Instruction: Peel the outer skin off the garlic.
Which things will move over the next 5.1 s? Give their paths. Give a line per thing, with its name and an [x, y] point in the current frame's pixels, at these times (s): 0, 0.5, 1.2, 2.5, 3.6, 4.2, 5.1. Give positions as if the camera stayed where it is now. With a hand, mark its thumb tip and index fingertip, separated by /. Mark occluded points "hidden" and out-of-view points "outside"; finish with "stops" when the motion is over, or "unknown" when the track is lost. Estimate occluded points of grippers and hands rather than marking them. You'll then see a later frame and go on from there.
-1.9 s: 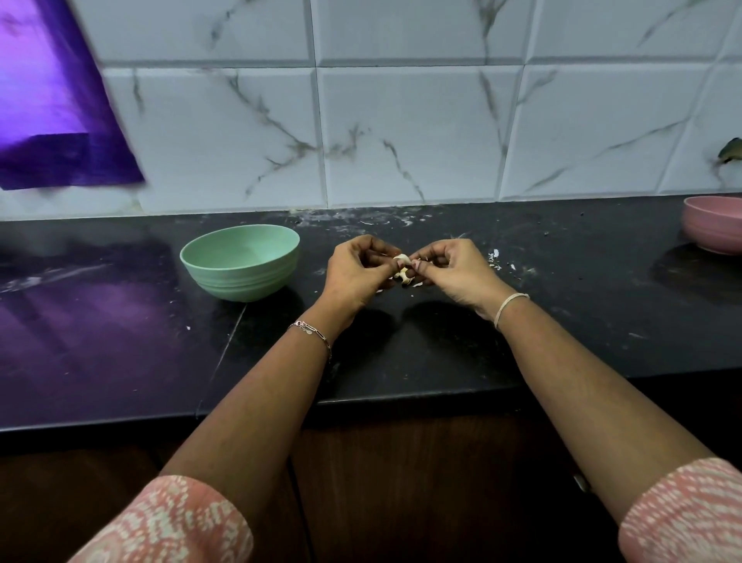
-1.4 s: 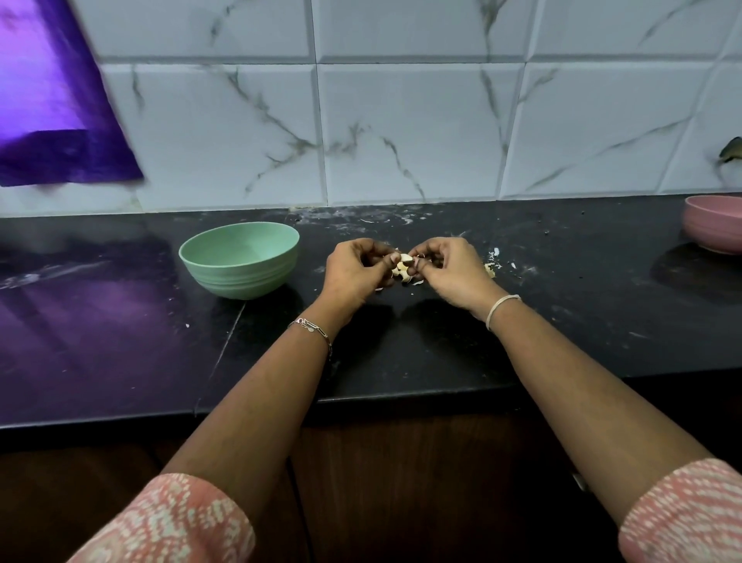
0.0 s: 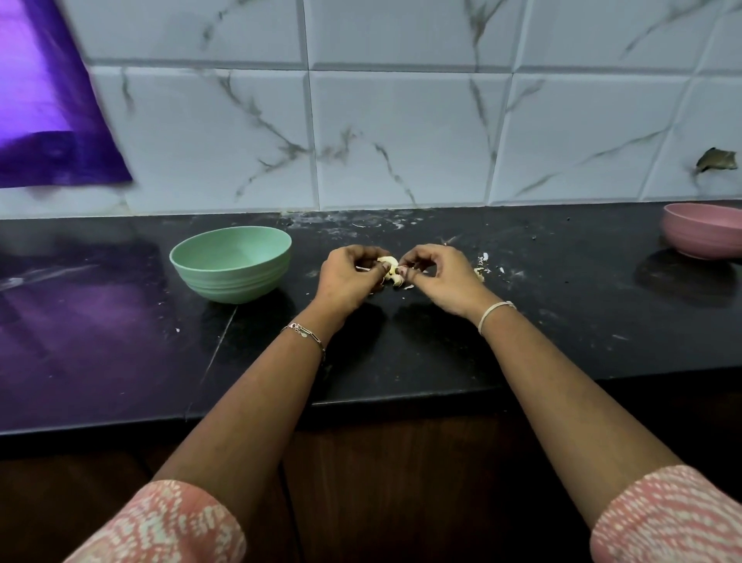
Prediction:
left hand: [387, 267]/[390, 257] [395, 263]/[395, 258] [414, 276]/[398, 263] [397, 270]/[404, 264] [402, 269]/[404, 262] [396, 263]/[399, 255] [399, 270]/[406, 265]
right hand: [400, 272]/[398, 271] [405, 265]/[404, 264] [407, 260]/[406, 260] [477, 259]/[472, 258] [404, 277]/[406, 280] [405, 270]/[403, 272] [416, 262]/[416, 264]

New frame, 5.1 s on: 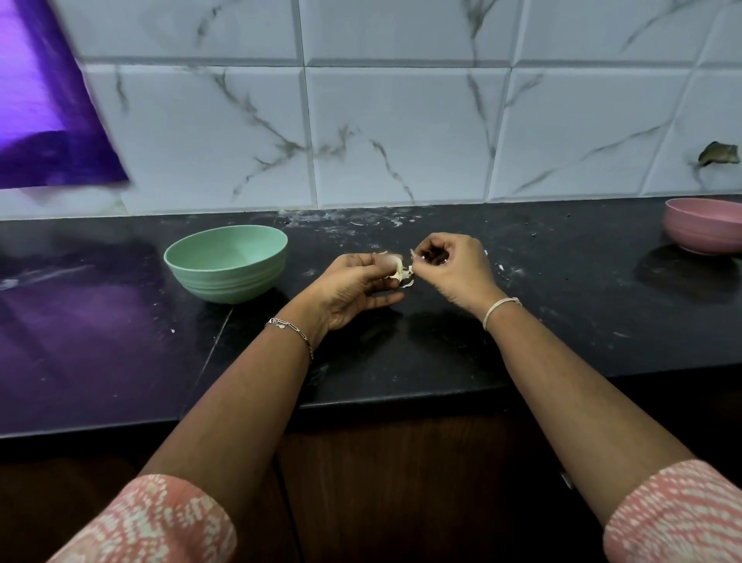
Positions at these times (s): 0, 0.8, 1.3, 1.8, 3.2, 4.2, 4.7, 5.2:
left hand: [396, 268]/[403, 263] [392, 263]/[397, 256] [397, 266]/[403, 254] [400, 260]/[403, 254] [386, 251]/[392, 253] [398, 264]/[397, 250] [391, 259]/[399, 249] [389, 263]/[395, 261]
right hand: [414, 260]/[413, 262] [402, 266]/[397, 265] [407, 268]/[408, 272] [407, 264]/[406, 266] [468, 261]/[468, 260] [400, 261]/[401, 260] [407, 252]/[406, 250] [403, 255]/[405, 252]

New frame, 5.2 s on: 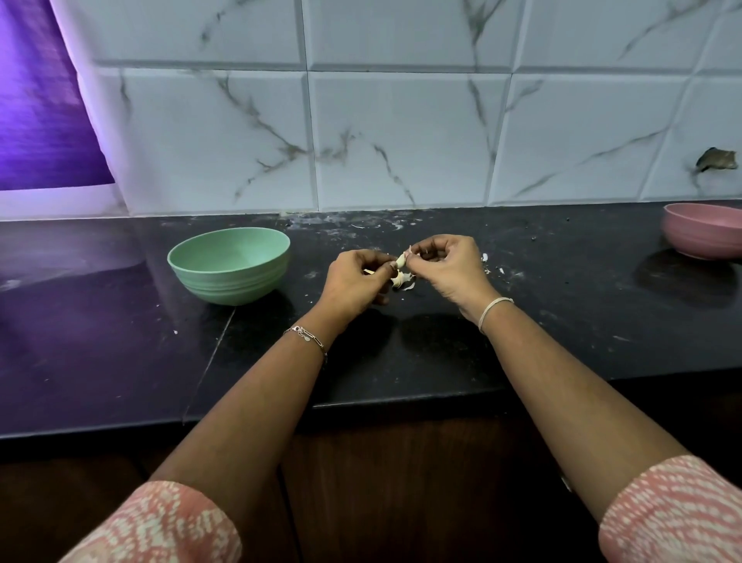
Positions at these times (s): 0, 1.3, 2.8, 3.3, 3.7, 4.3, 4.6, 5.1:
garlic clove: [401, 260] [396, 257] [402, 259] [321, 225] hidden hidden hidden hidden
garlic clove: hidden hidden hidden [398, 278] [394, 273] [383, 255] [384, 260] [407, 232]
left hand: [391, 265]/[397, 264] [389, 252]/[386, 255] [395, 267]/[395, 260] [321, 223]/[315, 222] [244, 238]/[251, 234] [376, 267]/[377, 251] [378, 262]/[379, 257] [369, 266]/[369, 268]
right hand: [405, 258]/[407, 255] [405, 259]/[406, 249] [470, 259]/[471, 258] [435, 255]/[423, 253] [392, 269]/[399, 263] [386, 259]/[383, 260] [381, 265]/[385, 263] [407, 236]/[402, 231]

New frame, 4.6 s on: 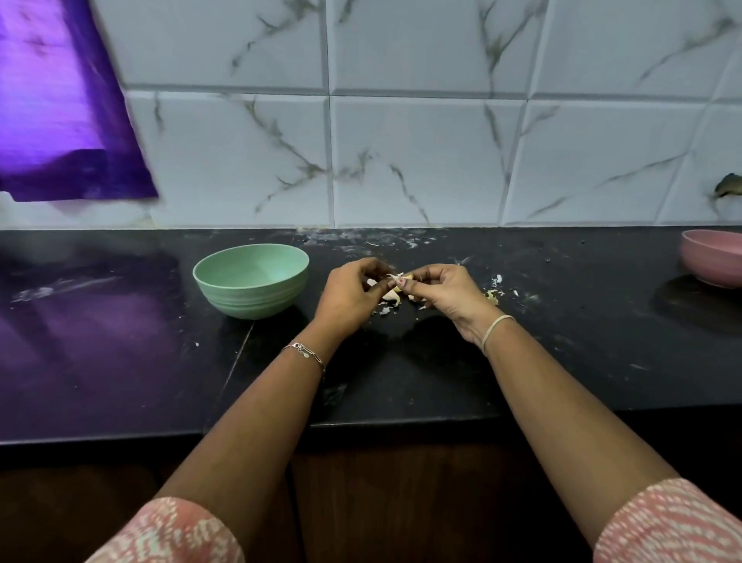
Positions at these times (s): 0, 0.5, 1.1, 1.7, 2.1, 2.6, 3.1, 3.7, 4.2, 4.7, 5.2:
garlic clove: [400, 280] [423, 254] [398, 277] [392, 289] hidden hidden hidden [391, 278] [384, 277] [390, 279] [392, 277]
left hand: [394, 281]/[395, 277] [385, 285]/[384, 287] [396, 278]/[391, 282] [389, 295]/[387, 282] [365, 279]/[365, 278] [358, 279]/[360, 280] [367, 287]/[367, 283] [390, 283]/[386, 275] [384, 284]/[381, 278] [391, 283]/[394, 277] [390, 283]/[394, 276]
right hand: [397, 284]/[401, 283] [423, 257]/[419, 252] [402, 281]/[397, 270] [399, 293]/[397, 290] [403, 266]/[411, 268] [398, 326]/[402, 326] [400, 306]/[406, 314] [390, 274]/[385, 287] [391, 278]/[393, 271] [392, 276]/[393, 278] [394, 280]/[397, 280]

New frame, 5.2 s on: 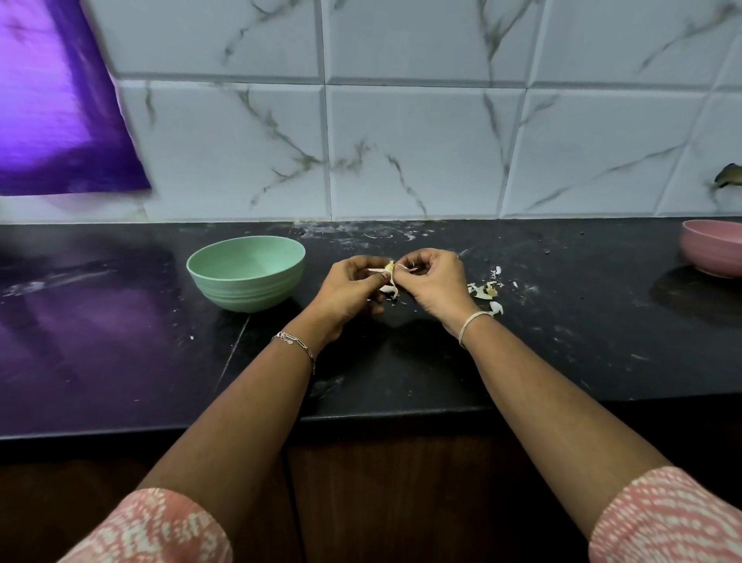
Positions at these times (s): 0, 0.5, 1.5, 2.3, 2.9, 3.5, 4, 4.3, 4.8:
garlic clove: [390, 268] [387, 270] [389, 266] [393, 268] [391, 268] [380, 266] [404, 265] [436, 259] [459, 260]
left hand: [388, 275]/[392, 267] [389, 264]/[383, 266] [385, 263]/[385, 263] [388, 268]/[389, 266] [385, 269]/[386, 267] [374, 266]/[372, 266] [401, 265]/[394, 265] [434, 261]/[435, 253] [460, 263]/[455, 263]
right hand: [392, 271]/[395, 271] [389, 266]/[389, 267] [474, 258]/[486, 262] [481, 265]/[472, 265] [479, 260]/[472, 264] [388, 277]/[394, 251] [415, 268]/[412, 264] [446, 267]/[441, 268] [472, 259]/[467, 258]

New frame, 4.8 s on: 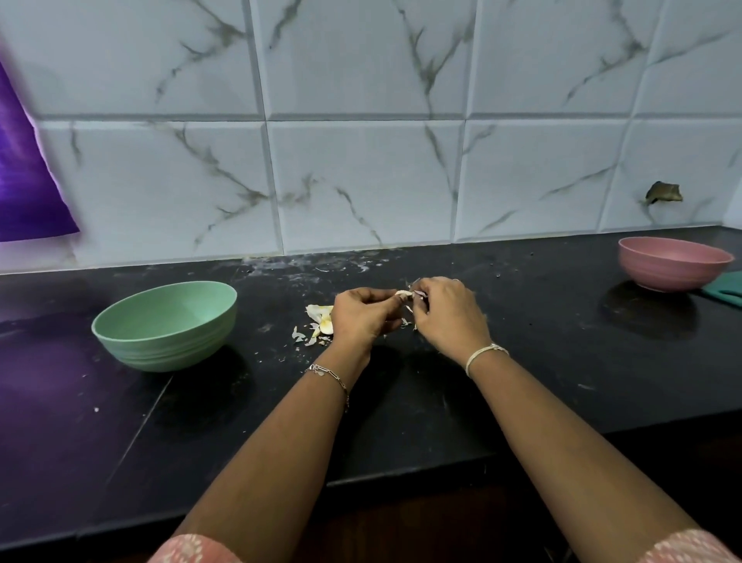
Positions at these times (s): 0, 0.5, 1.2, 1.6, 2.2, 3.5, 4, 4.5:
left hand: [404, 297]/[400, 298] [397, 301]/[397, 300] [386, 307]/[397, 301] [382, 308]/[393, 299] [400, 296]/[393, 298] [394, 297]/[399, 292] [409, 306]/[412, 298] [410, 308]/[403, 300]
right hand: [417, 293]/[412, 291] [416, 297]/[413, 297] [421, 328]/[412, 319] [440, 305]/[429, 300] [450, 311]/[427, 309] [417, 307]/[424, 294] [410, 312]/[430, 303] [434, 304]/[417, 308]

